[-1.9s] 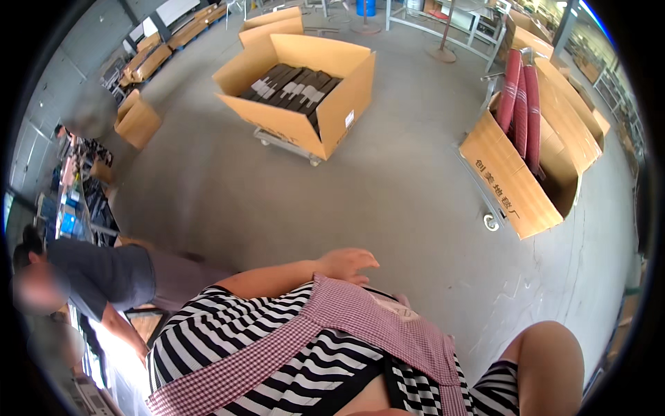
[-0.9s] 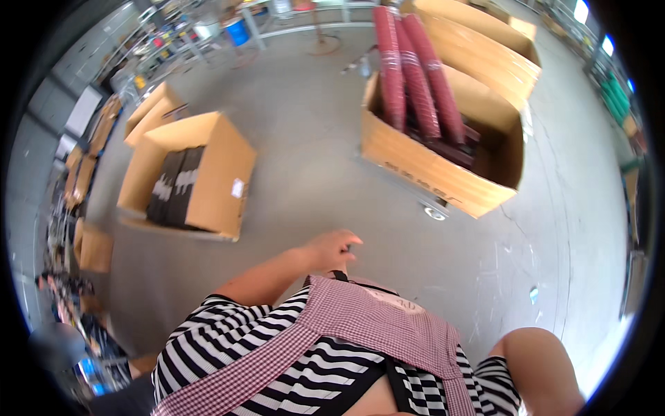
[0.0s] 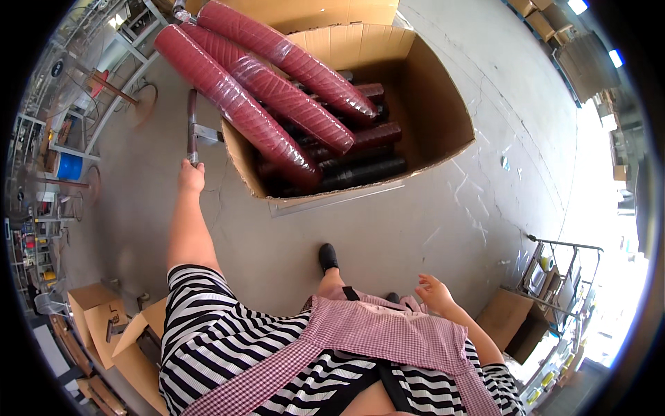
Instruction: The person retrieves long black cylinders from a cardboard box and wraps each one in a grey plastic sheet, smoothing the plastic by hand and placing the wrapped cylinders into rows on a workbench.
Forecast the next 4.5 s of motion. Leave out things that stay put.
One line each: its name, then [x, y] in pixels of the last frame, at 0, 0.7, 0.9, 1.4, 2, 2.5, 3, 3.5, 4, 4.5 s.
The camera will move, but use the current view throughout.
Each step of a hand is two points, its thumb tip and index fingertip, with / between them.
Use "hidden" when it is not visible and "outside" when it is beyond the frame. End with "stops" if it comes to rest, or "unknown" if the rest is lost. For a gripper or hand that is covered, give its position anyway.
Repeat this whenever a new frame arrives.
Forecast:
cart with large cardboard box: [348, 114] [349, 98] [353, 83] [376, 43] [388, 100] [407, 120] [412, 110] [403, 135] [395, 138] [413, 98]
wrapped red roll: [237, 106] [237, 106] [237, 106] [237, 106] [321, 296] [359, 74] [404, 51] stops
wrapped red roll: [270, 88] [270, 88] [270, 88] [270, 88] [278, 190] outside [461, 13] stops
wrapped red roll: [289, 59] [289, 59] [289, 59] [289, 59] [217, 135] [143, 45] [242, 51] stops
wrapped black roll: hidden hidden hidden hidden hidden [391, 61] [391, 61] [391, 61] [378, 95] [381, 157]
left hand: [200, 164]/[189, 165] [240, 196]/[227, 201] [281, 194]/[272, 209] [152, 279]/[159, 274] [207, 104]/[215, 103] outside [364, 105]/[322, 128] [298, 255]/[296, 263] [333, 236]/[291, 245] [312, 170]/[298, 181]
right hand: [416, 291]/[421, 277] [445, 265]/[436, 247] [472, 238]/[459, 220] [530, 243]/[492, 145] [537, 344]/[525, 314] [528, 359]/[524, 330] [529, 334]/[521, 318] [528, 307]/[523, 294] [535, 271]/[533, 257] [498, 265]/[497, 227]

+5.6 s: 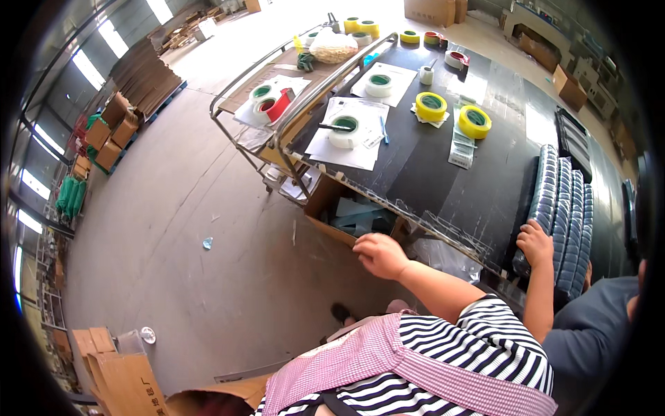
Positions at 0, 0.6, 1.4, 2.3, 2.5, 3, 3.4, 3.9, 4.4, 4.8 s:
wrapped black roll: hidden hidden outside outside outside [281, 406] [512, 193] [520, 194] stops
left hand: [303, 364]/[298, 358] [287, 260]/[284, 254] outside/[298, 415] outside outside outside outside/[305, 414] [319, 411]/[309, 398] [317, 386]/[309, 372] [285, 357]/[279, 345]
right hand: [364, 258]/[359, 251] [393, 216]/[394, 210] [303, 338]/[298, 339] outside outside outside/[310, 411] [493, 234]/[520, 211] [475, 254]/[486, 232] [408, 353]/[405, 338] [386, 338]/[385, 323]

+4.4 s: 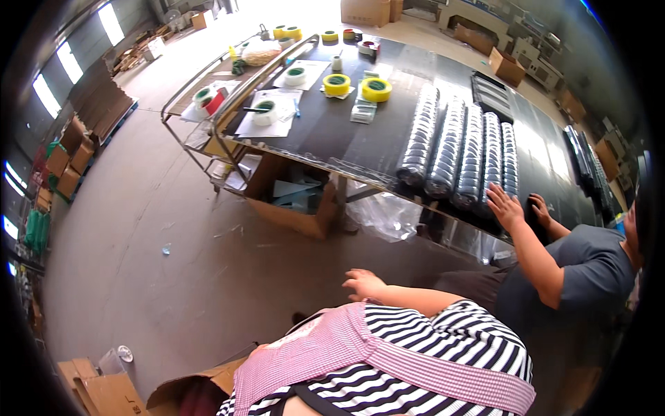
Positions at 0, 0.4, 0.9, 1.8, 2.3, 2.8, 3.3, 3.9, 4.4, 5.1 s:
left hand: [275, 353]/[265, 341] [241, 329]/[235, 321] [233, 275]/[230, 268] [288, 169]/[292, 164] [292, 154]/[299, 146] [293, 159]/[297, 157] [291, 159]/[296, 157] [281, 164]/[286, 161] [243, 277]/[241, 272] [228, 341]/[223, 341]
right hand: [351, 299]/[344, 286] [325, 287]/[321, 274] [316, 258]/[316, 250] [343, 167]/[343, 166] [349, 174]/[349, 172] [348, 168]/[350, 168] [347, 167]/[349, 167] [345, 169]/[345, 167] [269, 194]/[266, 194] [208, 296]/[205, 300]

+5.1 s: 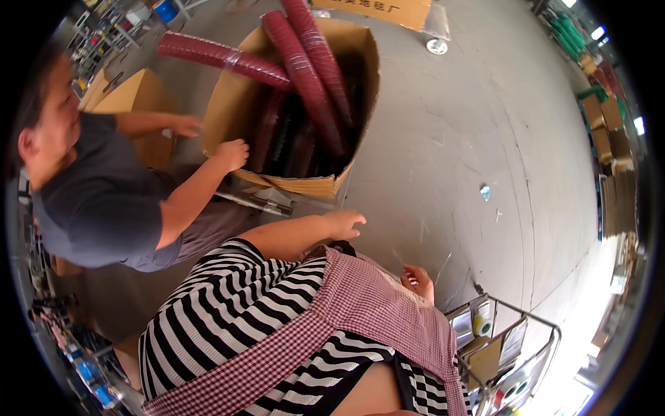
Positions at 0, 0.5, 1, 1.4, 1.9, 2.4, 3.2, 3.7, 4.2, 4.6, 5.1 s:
wrapped black roll: hidden hidden hidden hidden hidden hidden hidden [312, 170] [300, 157] [286, 186] [263, 322]
wrapped black roll: hidden hidden hidden hidden hidden hidden hidden hidden [363, 72] [385, 32] [254, 196]
left hand: [355, 237]/[361, 226] [331, 196]/[330, 183] [326, 199]/[318, 192] [327, 206]/[319, 199] [329, 197]/[321, 188] [336, 172]/[330, 169] [335, 189]/[324, 189] [324, 170]/[309, 167] [304, 165]/[285, 167] [312, 223]/[275, 228] [348, 322]/[322, 319]
right hand: [403, 278]/[405, 268] [387, 192]/[384, 189] [377, 126]/[371, 122] [369, 152]/[360, 148] [369, 131]/[363, 127] [357, 80]/[356, 76] [355, 116]/[350, 112] [361, 107]/[348, 104] [379, 61]/[369, 57] [423, 23]/[421, 26] [351, 139]/[333, 148]

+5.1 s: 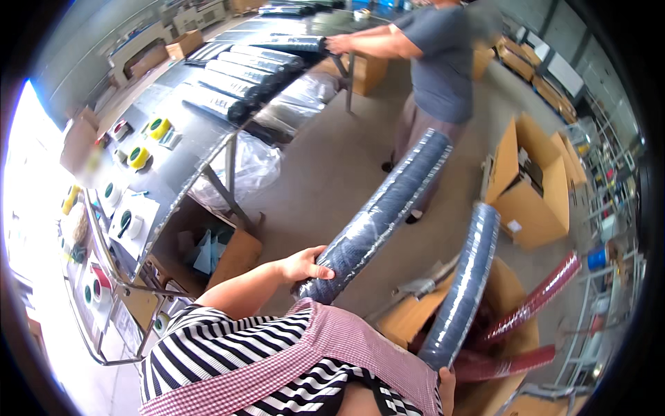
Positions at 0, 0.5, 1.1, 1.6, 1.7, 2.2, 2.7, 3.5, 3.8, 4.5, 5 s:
wrapped black roll: [376, 216] [209, 156] [196, 118] [227, 89] [223, 87] [237, 80] stops
wrapped black roll: [462, 286] [282, 143] [211, 89] [243, 64] [236, 64] [222, 90] stops
left hand: [332, 277]/[335, 254] [220, 190]/[219, 190] [224, 124]/[192, 127] [259, 94]/[229, 96] [259, 89]/[238, 90] [270, 177]/[276, 156] [264, 222]/[277, 210] [273, 219]/[283, 203] [235, 190]/[240, 175] [148, 215]/[141, 210] [152, 218]/[148, 213]
right hand: [442, 369]/[438, 353] [316, 189]/[312, 185] [230, 98]/[233, 79] [262, 61]/[262, 62] [257, 61]/[256, 61] [239, 101]/[249, 87] [319, 253]/[329, 250] [344, 251]/[346, 244] [313, 192]/[313, 187] [228, 136]/[224, 137] [207, 141]/[205, 142]

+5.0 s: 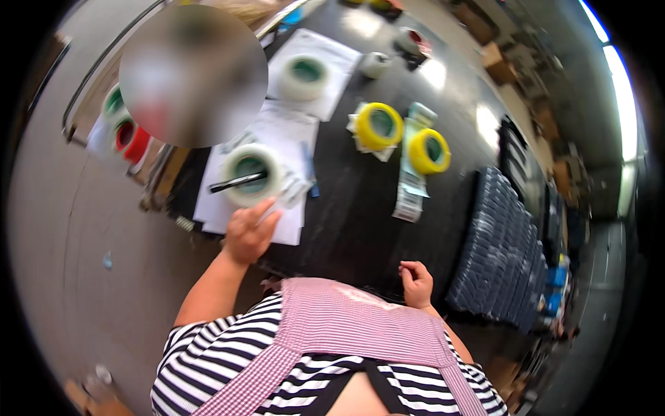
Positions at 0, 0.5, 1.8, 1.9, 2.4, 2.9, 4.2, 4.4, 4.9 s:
stack of grey plastic sheets: [513, 154] [513, 154] [506, 135] [495, 137] [458, 187] [449, 210] [450, 211] [469, 187] [474, 202]
left hand: [271, 220]/[277, 214] [411, 268]/[417, 259] [493, 243]/[493, 218] [496, 243]/[496, 221] [487, 289]/[494, 275] [469, 168]/[467, 151] [471, 195]/[471, 181] [502, 186]/[510, 174] [453, 277]/[466, 267]
right hand: [404, 270]/[403, 266] [504, 250]/[505, 246] [513, 148]/[511, 142] [499, 153]/[496, 149] [460, 237]/[461, 230] [445, 281]/[455, 261] [442, 272]/[453, 254] [451, 230]/[462, 213] [483, 288]/[485, 285]

